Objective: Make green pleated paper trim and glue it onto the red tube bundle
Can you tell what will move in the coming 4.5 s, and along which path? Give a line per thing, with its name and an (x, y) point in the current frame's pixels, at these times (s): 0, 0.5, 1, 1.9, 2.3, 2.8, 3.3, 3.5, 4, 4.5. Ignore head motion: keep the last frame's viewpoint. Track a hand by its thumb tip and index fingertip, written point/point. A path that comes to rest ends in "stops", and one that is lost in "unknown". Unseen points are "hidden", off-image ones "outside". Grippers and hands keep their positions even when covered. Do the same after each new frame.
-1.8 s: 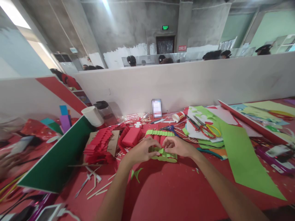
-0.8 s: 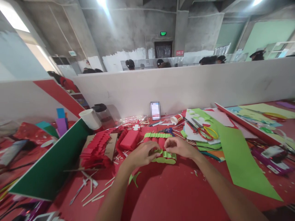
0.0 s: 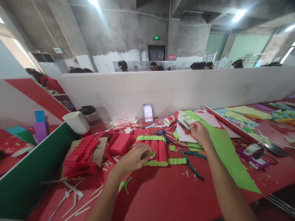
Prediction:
blue hot glue gun: (161, 133) (161, 133) (161, 132) (162, 124) (170, 127) (169, 144) (165, 147) stops
left hand: (151, 157)/(151, 157) (152, 157)/(152, 157) (152, 157)/(151, 157) (149, 149)/(151, 153) (150, 148)/(150, 151) (148, 148)/(149, 152) (148, 146)/(147, 151) (148, 147)/(148, 151) (148, 147)/(149, 149) (148, 147)/(149, 147)
right hand: (190, 128)/(190, 127) (180, 131)/(179, 131) (166, 135)/(167, 133) (165, 130)/(167, 126) (172, 137)/(169, 131) (169, 148)/(171, 149) (163, 150)/(170, 151) (162, 149)/(170, 150) (165, 151)/(170, 151) (165, 151)/(171, 151)

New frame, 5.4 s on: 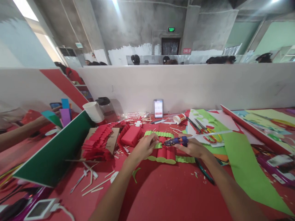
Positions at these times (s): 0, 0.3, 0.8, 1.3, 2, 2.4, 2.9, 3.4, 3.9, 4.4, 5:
blue hot glue gun: (179, 141) (180, 140) (179, 139) (179, 140) (178, 140) (179, 139) (186, 137) (189, 123) (180, 129) (181, 131) (181, 131)
right hand: (176, 145)/(181, 147) (178, 143)/(179, 145) (176, 143)/(179, 144) (176, 144)/(179, 145) (174, 143)/(178, 145) (176, 143)/(179, 146) (185, 142)/(181, 145) (184, 132)/(190, 137) (180, 134)/(186, 133) (191, 161)/(189, 154) (185, 158)/(179, 155)

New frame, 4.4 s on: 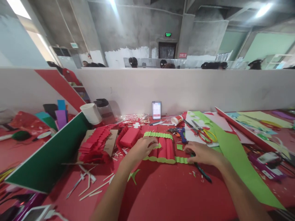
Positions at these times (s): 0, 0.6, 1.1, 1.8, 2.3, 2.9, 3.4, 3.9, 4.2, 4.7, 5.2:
green pleated paper strip: (182, 160) (179, 157) (169, 154) (166, 153) (166, 153) (166, 151) (165, 151) (165, 152) (165, 151) (163, 151) (162, 151)
left hand: (158, 143)/(157, 148) (157, 144)/(158, 148) (158, 144)/(159, 149) (156, 142)/(159, 144) (159, 156)/(161, 152) (162, 150)/(162, 147) (162, 152)/(164, 149) (161, 153)/(165, 154) (161, 150)/(163, 150) (160, 150)/(160, 149) (160, 150)/(161, 150)
right hand: (189, 161)/(187, 154) (184, 158)/(178, 155) (174, 154)/(172, 156) (170, 154)/(168, 152) (169, 153)/(169, 151) (168, 151)/(167, 151) (168, 150)/(166, 152) (167, 151)/(165, 151) (167, 150)/(165, 151) (166, 151)/(164, 153) (164, 152)/(164, 153)

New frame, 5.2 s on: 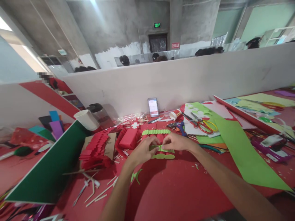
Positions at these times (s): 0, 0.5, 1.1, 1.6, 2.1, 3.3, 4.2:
green pleated paper strip: (162, 149) (160, 148) (160, 148) (160, 149) (160, 149) (159, 150) (156, 151)
left hand: (159, 148)/(160, 147) (158, 148)/(159, 148) (157, 149)/(159, 148) (158, 148)/(159, 148) (157, 149)/(159, 149) (157, 150)/(158, 148) (141, 160)/(143, 149)
right hand: (164, 149)/(164, 150) (163, 150)/(167, 150) (164, 150)/(166, 151) (164, 151)/(165, 152) (164, 152)/(165, 152) (164, 150)/(166, 152) (172, 159)/(166, 147)

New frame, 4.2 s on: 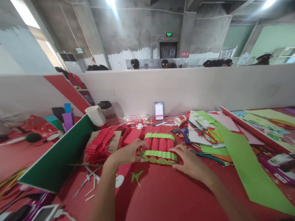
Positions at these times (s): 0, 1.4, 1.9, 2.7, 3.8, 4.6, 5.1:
red paper tube bundle with green ends: (159, 147) (161, 142) (162, 145) (160, 152) (163, 153) stops
green pleated paper strip: (159, 154) hidden hidden (165, 154) (169, 160) stops
left hand: (145, 161)/(147, 151) (148, 147)/(149, 135) (148, 155)/(151, 138) (135, 170)/(161, 156) (167, 164)/(168, 160) stops
right hand: (175, 165)/(170, 151) (175, 148)/(174, 136) (173, 153)/(174, 135) (179, 158)/(169, 152) (174, 165)/(171, 158) (174, 167)/(170, 160) (173, 167)/(170, 160)

